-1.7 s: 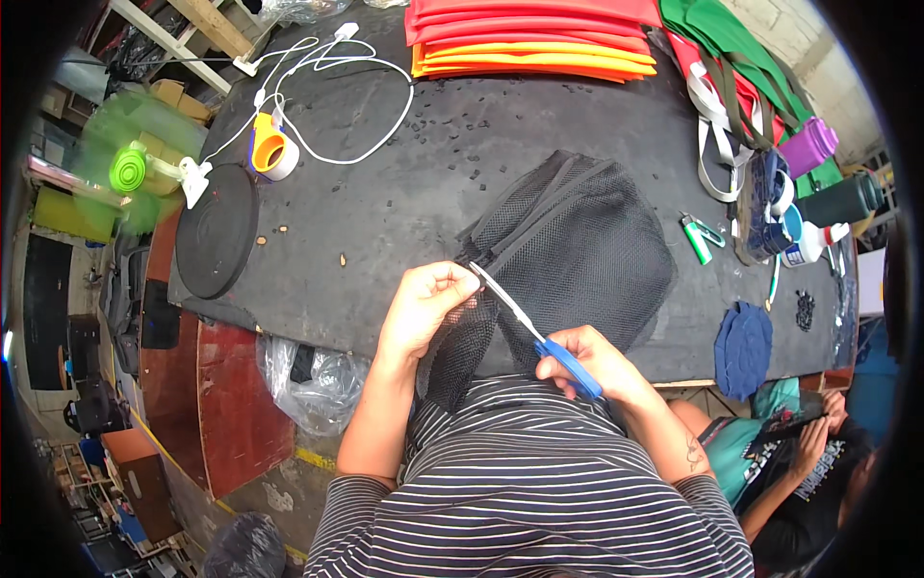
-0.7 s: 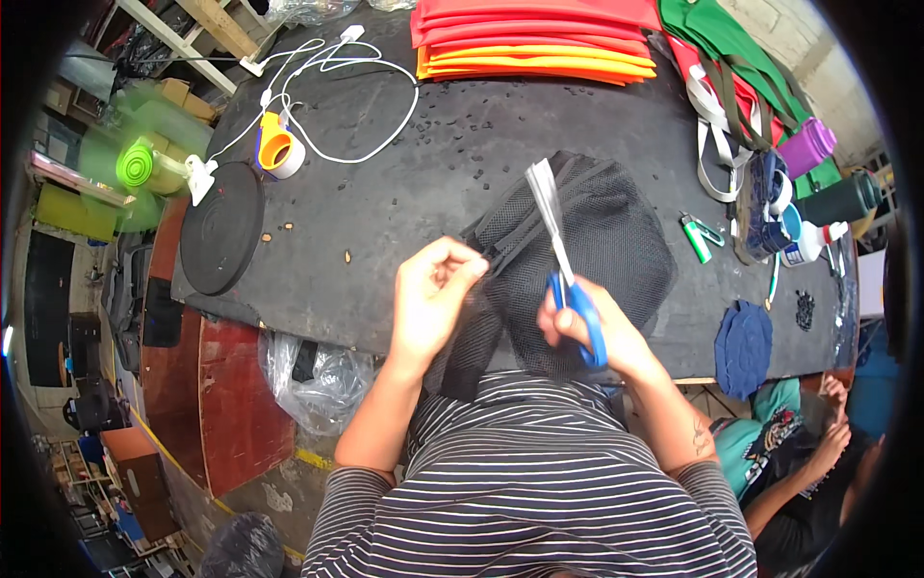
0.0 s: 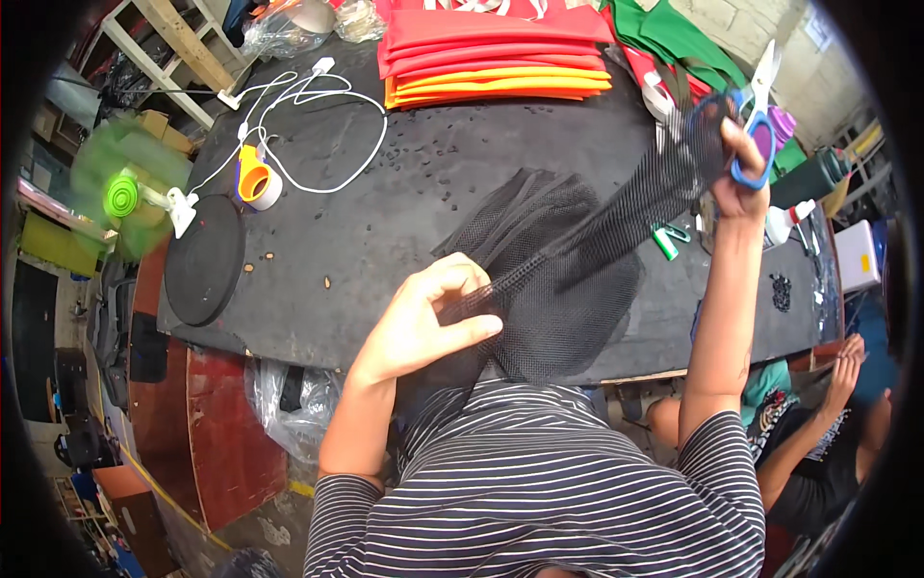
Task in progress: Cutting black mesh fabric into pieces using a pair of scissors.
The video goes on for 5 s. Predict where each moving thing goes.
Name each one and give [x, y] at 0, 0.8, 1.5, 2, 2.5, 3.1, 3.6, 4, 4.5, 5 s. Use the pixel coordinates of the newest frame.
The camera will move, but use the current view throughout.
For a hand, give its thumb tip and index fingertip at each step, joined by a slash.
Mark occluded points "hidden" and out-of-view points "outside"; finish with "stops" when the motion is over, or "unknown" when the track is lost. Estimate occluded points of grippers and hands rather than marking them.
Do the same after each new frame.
blue-handled scissors: [751, 110] [605, 211] [541, 334] [530, 351] [521, 343] [523, 350] [525, 353] [542, 220] [734, 100] [665, 198]
black mesh fabric: [556, 260] [517, 282] [497, 288] [497, 290] [493, 292] [491, 294] [483, 296] [507, 300] [570, 238] [532, 283]
left hand: [493, 329]/[469, 311] [456, 289]/[453, 286] [450, 286]/[454, 285] [447, 291]/[460, 287] [448, 293]/[461, 288] [448, 299]/[456, 292] [448, 307]/[456, 299] [511, 204]/[514, 187] [513, 283]/[502, 279] [441, 294]/[438, 282]
right hand: [729, 129]/[719, 103] [588, 239]/[596, 215] [543, 358]/[533, 364] [533, 372]/[528, 386] [517, 363]/[527, 376] [519, 382]/[527, 379] [522, 383]/[527, 383] [477, 275]/[496, 228] [717, 138]/[724, 116] [640, 225]/[652, 209]

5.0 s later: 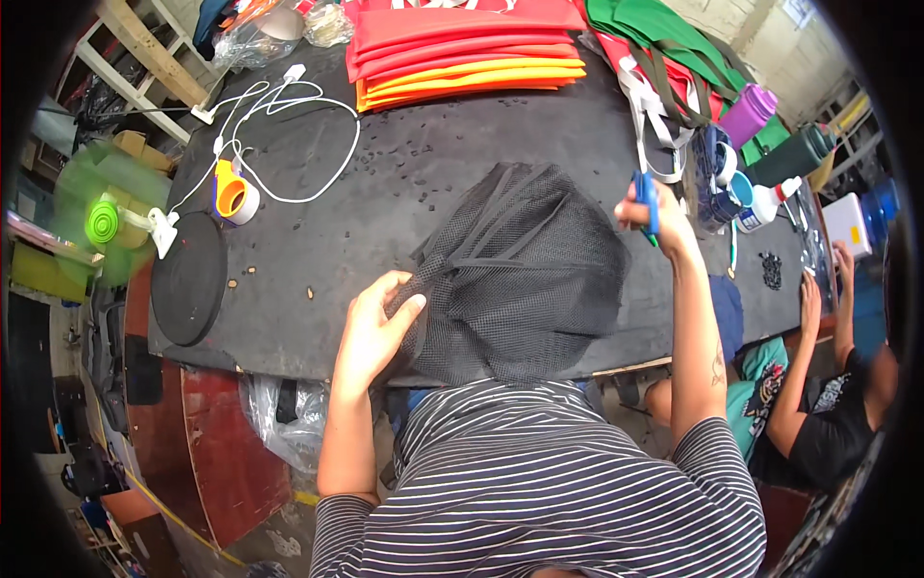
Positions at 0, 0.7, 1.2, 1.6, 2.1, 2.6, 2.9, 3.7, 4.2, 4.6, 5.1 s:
blue-handled scissors: [644, 185] [616, 182] [566, 227] [615, 94] [685, 54] [545, 113] [579, 232] [525, 318] [521, 318] [518, 321] [539, 264]
black mesh fabric: [513, 282] [510, 296] [518, 300] [538, 298] [543, 298] [523, 288] [504, 287] [490, 303] stops
left hand: [421, 300]/[418, 288] [440, 342]/[433, 338] [450, 339]/[420, 333] [499, 543]/[542, 512] [516, 310]/[512, 291] [440, 299]/[443, 299] [431, 286]/[432, 289] [451, 286]/[452, 272] [433, 276]/[445, 275] [432, 279]/[445, 278] [453, 272]/[455, 269]
right hand: [620, 214]/[632, 197] [606, 218]/[616, 199] [568, 254]/[579, 241] [616, 141]/[614, 119] [673, 106]/[676, 77] [549, 141]/[566, 119] [568, 255]/[575, 257] [524, 339]/[541, 352] [514, 336]/[531, 349] [514, 345]/[527, 353] [506, 323]/[514, 289]

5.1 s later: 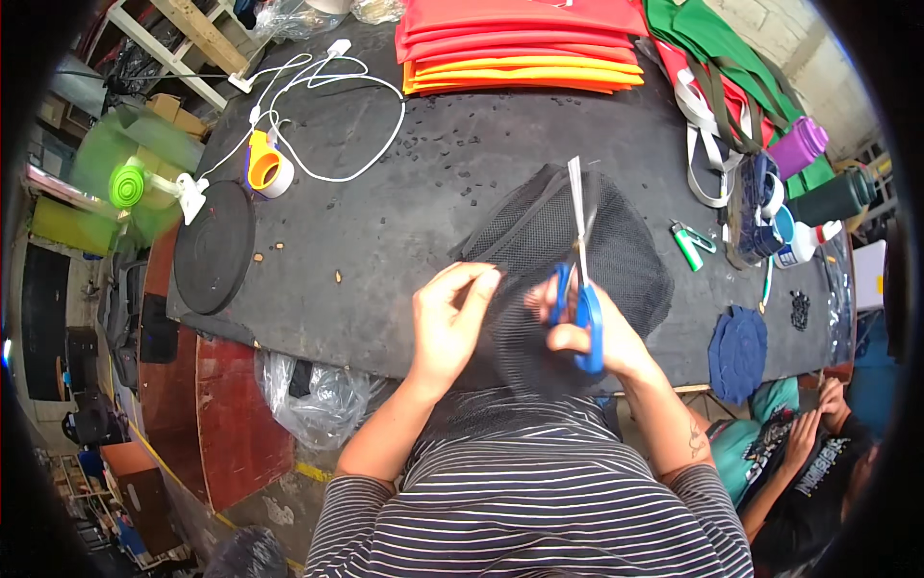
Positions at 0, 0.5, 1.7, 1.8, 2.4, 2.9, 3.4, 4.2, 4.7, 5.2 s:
blue-handled scissors: [582, 282] [798, 130] [552, 345] [549, 344] [541, 346] [540, 347] [556, 326] [781, 95] [683, 164] [693, 178]
black mesh fabric: [520, 318] [596, 297] [522, 305] [520, 306] [518, 308] [516, 309] [487, 336] [609, 280] [572, 298] [547, 295]
left hand: [491, 277]/[494, 274] [529, 350]/[535, 331] [469, 286]/[478, 291] [471, 285]/[479, 290] [464, 286]/[472, 289] [466, 286]/[472, 290] [469, 272]/[476, 277] [546, 345]/[546, 326] [480, 342]/[474, 329] [466, 292]/[463, 263]
right hand: [540, 339]/[552, 303] [768, 139]/[762, 114] [545, 368]/[561, 379] [540, 364]/[557, 374] [534, 378]/[545, 374] [534, 375]/[542, 376] [537, 354]/[555, 359] [756, 110]/[747, 99] [669, 202]/[675, 193] [671, 190]/[691, 200]

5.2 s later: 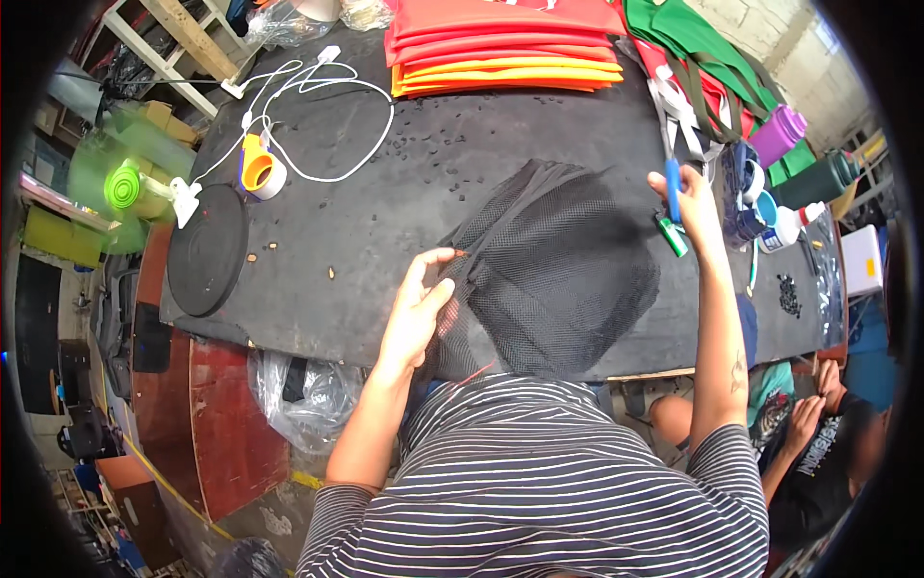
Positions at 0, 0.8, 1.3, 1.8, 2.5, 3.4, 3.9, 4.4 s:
blue-handled scissors: [671, 165] [646, 198] [550, 327] [550, 331] [538, 328] [548, 218] [531, 210] [493, 306]
black mesh fabric: [534, 282] [539, 275] [527, 279] [521, 282] [518, 284] [476, 287] [462, 275] [440, 301]
left hand: [456, 281]/[452, 253] [453, 279]/[454, 267] [465, 271]/[465, 275] [442, 266]/[455, 283] [451, 277]/[464, 290] [432, 266]/[429, 248] [396, 261]/[397, 251] [389, 253]/[392, 252]
right hand: [651, 177]/[671, 187] [640, 226]/[667, 207] [550, 351]/[549, 352] [551, 354]/[552, 361] [530, 348]/[539, 355] [513, 259]/[528, 234] [510, 269]/[517, 242] [494, 363]/[500, 322]

